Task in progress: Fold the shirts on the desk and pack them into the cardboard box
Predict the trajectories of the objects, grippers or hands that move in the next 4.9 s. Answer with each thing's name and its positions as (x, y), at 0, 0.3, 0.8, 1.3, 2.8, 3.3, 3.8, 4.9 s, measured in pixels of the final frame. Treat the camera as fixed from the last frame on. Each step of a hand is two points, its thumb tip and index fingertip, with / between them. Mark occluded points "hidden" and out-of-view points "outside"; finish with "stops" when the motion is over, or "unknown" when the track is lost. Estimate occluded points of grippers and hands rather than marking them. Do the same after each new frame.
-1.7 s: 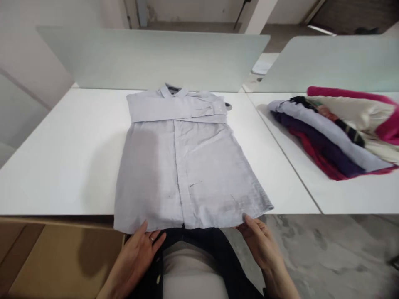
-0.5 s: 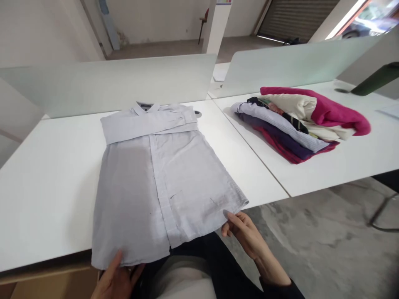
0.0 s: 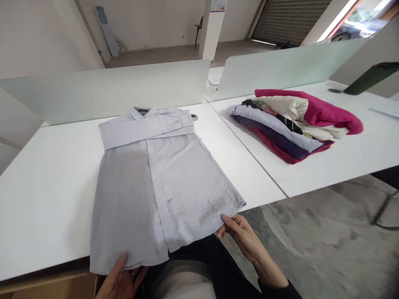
light grey button-up shirt: (156, 185) (157, 186) (157, 186) (157, 187) (158, 198) (150, 152) (154, 144) (150, 141)
left hand: (132, 254)/(124, 234) (126, 251)/(127, 235) (121, 253)/(122, 238) (115, 253)/(116, 237) unknown
right hand: (220, 215)/(220, 234) (221, 215)/(220, 234) (222, 215)/(220, 233) (235, 213)/(231, 221) (252, 200)/(249, 210) (210, 115)/(208, 116) (188, 104)/(184, 104) (208, 146)/(207, 149)

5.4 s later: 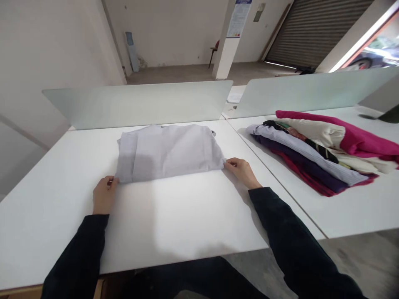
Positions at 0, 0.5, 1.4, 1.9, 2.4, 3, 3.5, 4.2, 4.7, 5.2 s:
light grey button-up shirt: (170, 154) (170, 155) (173, 165) (170, 167) (169, 165) (169, 168) (169, 164) (172, 163) (176, 172) (175, 172)
left hand: (116, 179)/(116, 181) (106, 180)/(107, 182) (118, 175)/(115, 187) (123, 150)/(120, 156) (118, 148)/(118, 149) unknown
right hand: (225, 164)/(225, 166) (230, 161)/(233, 166) (226, 157)/(237, 165) (215, 139)/(217, 140) (213, 133)/(214, 130) (209, 131)/(208, 127) (214, 137)/(214, 132) (216, 157)/(218, 149) (228, 162)/(227, 160) (220, 154)/(218, 154)

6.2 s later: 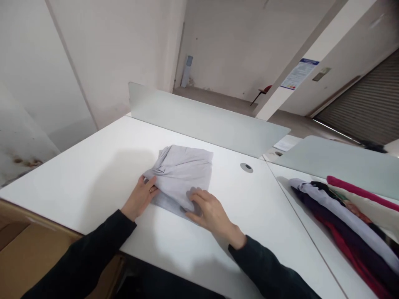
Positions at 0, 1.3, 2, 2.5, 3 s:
light grey button-up shirt: (181, 177) (180, 201) (181, 215) (128, 252) outside
left hand: (157, 176)/(153, 170) (141, 200)/(135, 188) (161, 235)/(158, 217) (60, 284)/(79, 244) outside
right hand: (187, 210)/(189, 203) (202, 207)/(196, 205) (211, 201)/(204, 195) (161, 214)/(152, 198) (54, 266)/(42, 264)

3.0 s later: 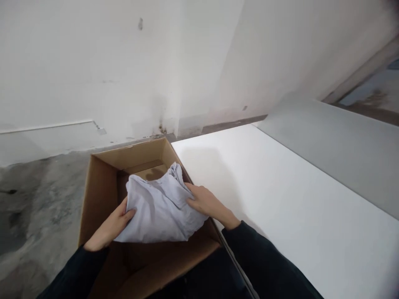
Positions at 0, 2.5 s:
light grey button-up shirt: (160, 208) (146, 187)
left hand: (137, 208)/(139, 194) (134, 197)/(130, 195)
right hand: (190, 200)/(182, 192) (167, 191)/(165, 189)

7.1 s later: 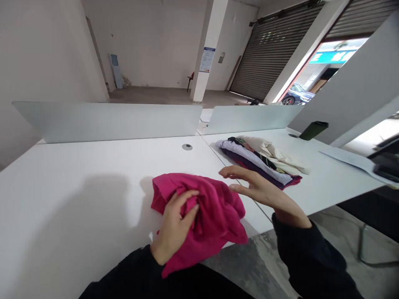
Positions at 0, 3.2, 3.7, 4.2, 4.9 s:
bright pink buttoned shirt: (201, 216) hidden hidden hidden (137, 244)

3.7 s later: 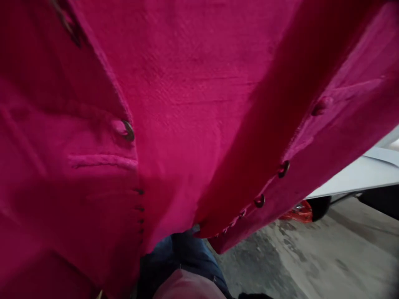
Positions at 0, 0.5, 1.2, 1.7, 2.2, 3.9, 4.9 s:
bright pink buttoned shirt: hidden (174, 131) (139, 193) (142, 176) (145, 170) (144, 186) (143, 170)

